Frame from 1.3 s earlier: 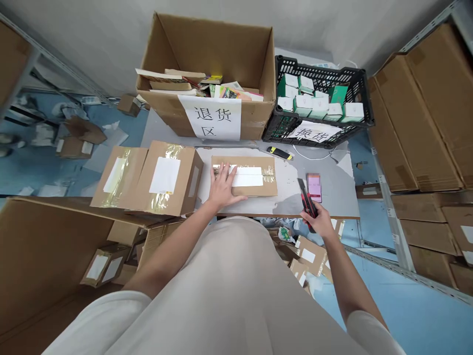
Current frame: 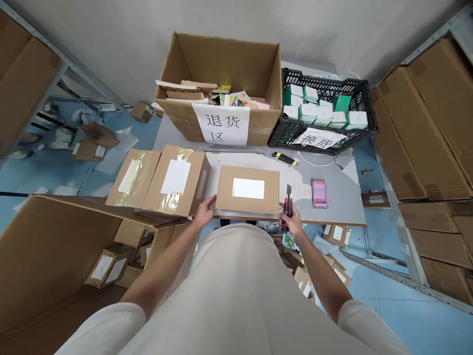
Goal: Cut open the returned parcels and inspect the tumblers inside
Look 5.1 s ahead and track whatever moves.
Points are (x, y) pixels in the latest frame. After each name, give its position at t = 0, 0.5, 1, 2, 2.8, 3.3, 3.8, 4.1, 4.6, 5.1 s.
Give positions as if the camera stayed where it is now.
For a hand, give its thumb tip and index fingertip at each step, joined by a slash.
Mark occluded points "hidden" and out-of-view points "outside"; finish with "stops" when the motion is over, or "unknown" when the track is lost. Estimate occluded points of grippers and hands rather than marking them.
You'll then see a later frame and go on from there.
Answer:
small taped cardboard parcel: (248, 191) (251, 190) (251, 187) (250, 189) (252, 186) (251, 187) (252, 188) (252, 188) (255, 180) (252, 180)
red and black utility knife: (287, 208) (291, 196) (285, 173) (244, 181) (305, 191) (297, 204) (298, 208) (300, 220) (297, 210) (278, 173)
left hand: (219, 204)/(220, 195) (223, 200)/(223, 199) (230, 188)/(225, 180) (240, 203)/(238, 193) (240, 203)/(239, 193) (245, 209)/(239, 174) (245, 208)/(239, 173) (246, 208)/(240, 173) (254, 200)/(234, 174) (230, 196)/(229, 193)
right hand: (279, 211)/(282, 205) (280, 200)/(286, 200) (279, 179)/(285, 183) (254, 183)/(234, 182) (326, 194)/(297, 190) (296, 204)/(297, 193) (298, 213)/(295, 200) (298, 225)/(294, 212) (298, 213)/(296, 207) (277, 174)/(277, 173)

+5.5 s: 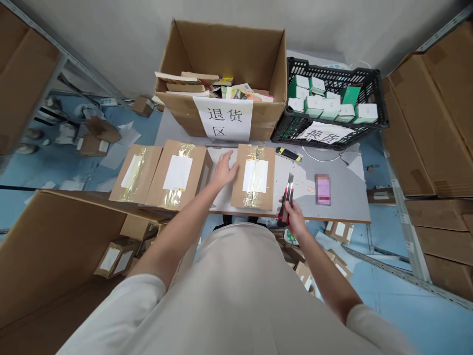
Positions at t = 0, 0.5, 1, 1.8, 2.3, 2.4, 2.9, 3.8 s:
red and black utility knife: (287, 199) (297, 184) (300, 187) (302, 195) (302, 211) (303, 211) (296, 194) (306, 219)
left hand: (237, 166)/(233, 154) (227, 173)/(224, 168) (245, 193)/(238, 171) (253, 197)/(243, 171) (253, 199)/(244, 171) unknown
right hand: (284, 200)/(282, 199) (298, 182)/(294, 181) (297, 186)/(299, 175) (302, 201)/(297, 187) (302, 216)/(298, 200) (303, 217)/(299, 200) (301, 203)/(297, 187) (307, 225)/(302, 211)

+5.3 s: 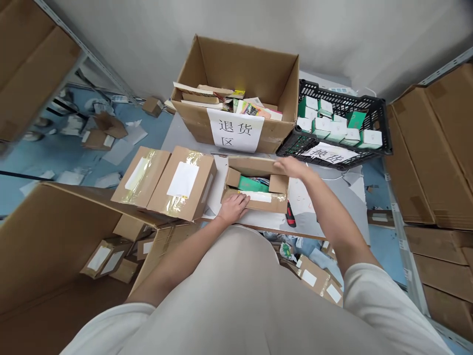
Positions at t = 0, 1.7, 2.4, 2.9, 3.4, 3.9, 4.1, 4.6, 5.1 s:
small taped cardboard parcel: (256, 185) (259, 191) (254, 187) (262, 193) (263, 188) (262, 187) (261, 187) (251, 167) (260, 166)
green and white product box: (253, 184) (253, 184) (253, 184) (253, 184) (260, 183) (259, 185) (259, 186) (272, 176) (262, 211)
left hand: (248, 209)/(250, 198) (249, 197)/(247, 199) (236, 198)/(230, 174) (244, 213)/(230, 176) (244, 207)/(229, 176) (243, 208)/(229, 176) (243, 206)/(229, 176) (243, 186)/(229, 155) (248, 213)/(250, 190)
right hand: (274, 166)/(276, 168) (268, 207)/(259, 205) (280, 203)/(286, 186) (288, 199)/(289, 185) (240, 189)/(232, 179) (244, 192)/(237, 182) (244, 193)/(238, 183) (271, 191)/(292, 179) (258, 216)/(265, 207)

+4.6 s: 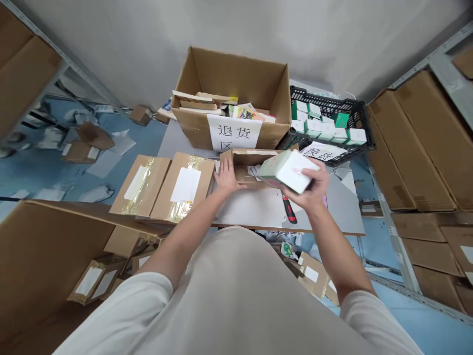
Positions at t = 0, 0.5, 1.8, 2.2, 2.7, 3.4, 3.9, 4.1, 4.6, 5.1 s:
small taped cardboard parcel: (251, 170) (265, 170) stops
green and white product box: (286, 172) (270, 210) (277, 216) (280, 211) (276, 213) (281, 216) (278, 213) (273, 211) (272, 212) (279, 221)
pale green tumbler: hidden hidden hidden hidden (272, 210) (275, 210) (278, 210) (274, 207) (279, 208) (292, 166)
left hand: (246, 189)/(230, 160) (254, 214)/(254, 192) (268, 218)/(277, 203) (262, 217)/(269, 209) (268, 212)/(272, 204) (277, 227)/(280, 202) (275, 219)/(274, 200) (273, 218)/(273, 200) (275, 218)/(273, 200) (286, 201)/(266, 176)
right hand: (279, 189)/(298, 176) (263, 216)/(269, 207) (278, 219)/(276, 207) (288, 218)/(284, 213) (286, 216)/(280, 209) (280, 218)/(274, 215) (275, 214)/(280, 210) (270, 212)/(278, 205) (285, 210)/(288, 200) (322, 139)/(320, 135)

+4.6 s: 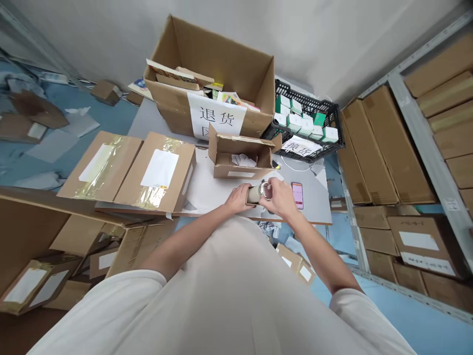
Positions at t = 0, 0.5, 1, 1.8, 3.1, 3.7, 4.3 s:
pale green tumbler: (259, 193) (272, 149) (272, 149) (278, 153) (270, 193) (254, 196) hidden
left hand: (254, 206)/(253, 188) (265, 183)/(248, 159) (247, 168)/(253, 164) (251, 175)/(256, 167) (252, 210)/(253, 186) (251, 207)/(246, 185) (238, 212)/(251, 193)
right hand: (264, 196)/(267, 186) (301, 119)/(300, 118) (300, 118)/(298, 118) (311, 121)/(300, 116) (271, 199)/(278, 180) (251, 204)/(254, 190) (262, 210)/(255, 198)

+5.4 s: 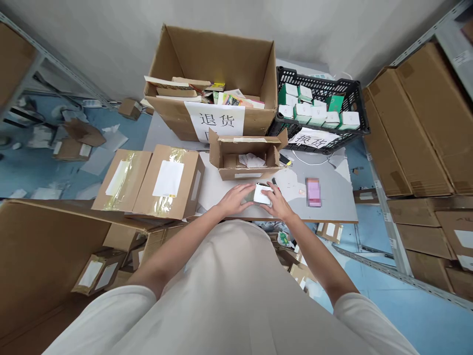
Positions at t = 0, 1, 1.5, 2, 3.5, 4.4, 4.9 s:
small taped cardboard parcel: (248, 157) (248, 157) (248, 157) (247, 156) (248, 185) (331, 287) (351, 304)
green and white product box: (262, 194) (366, 86) (340, 102) stops
left hand: (252, 202)/(256, 187) (240, 172)/(244, 158) (238, 176)/(243, 162) (228, 181)/(220, 166) (223, 206)/(214, 187) (300, 269)/(311, 247) (318, 266)/(331, 256)
right hand: (260, 206)/(260, 193) (377, 79)/(396, 73) (336, 109)/(357, 97) unknown

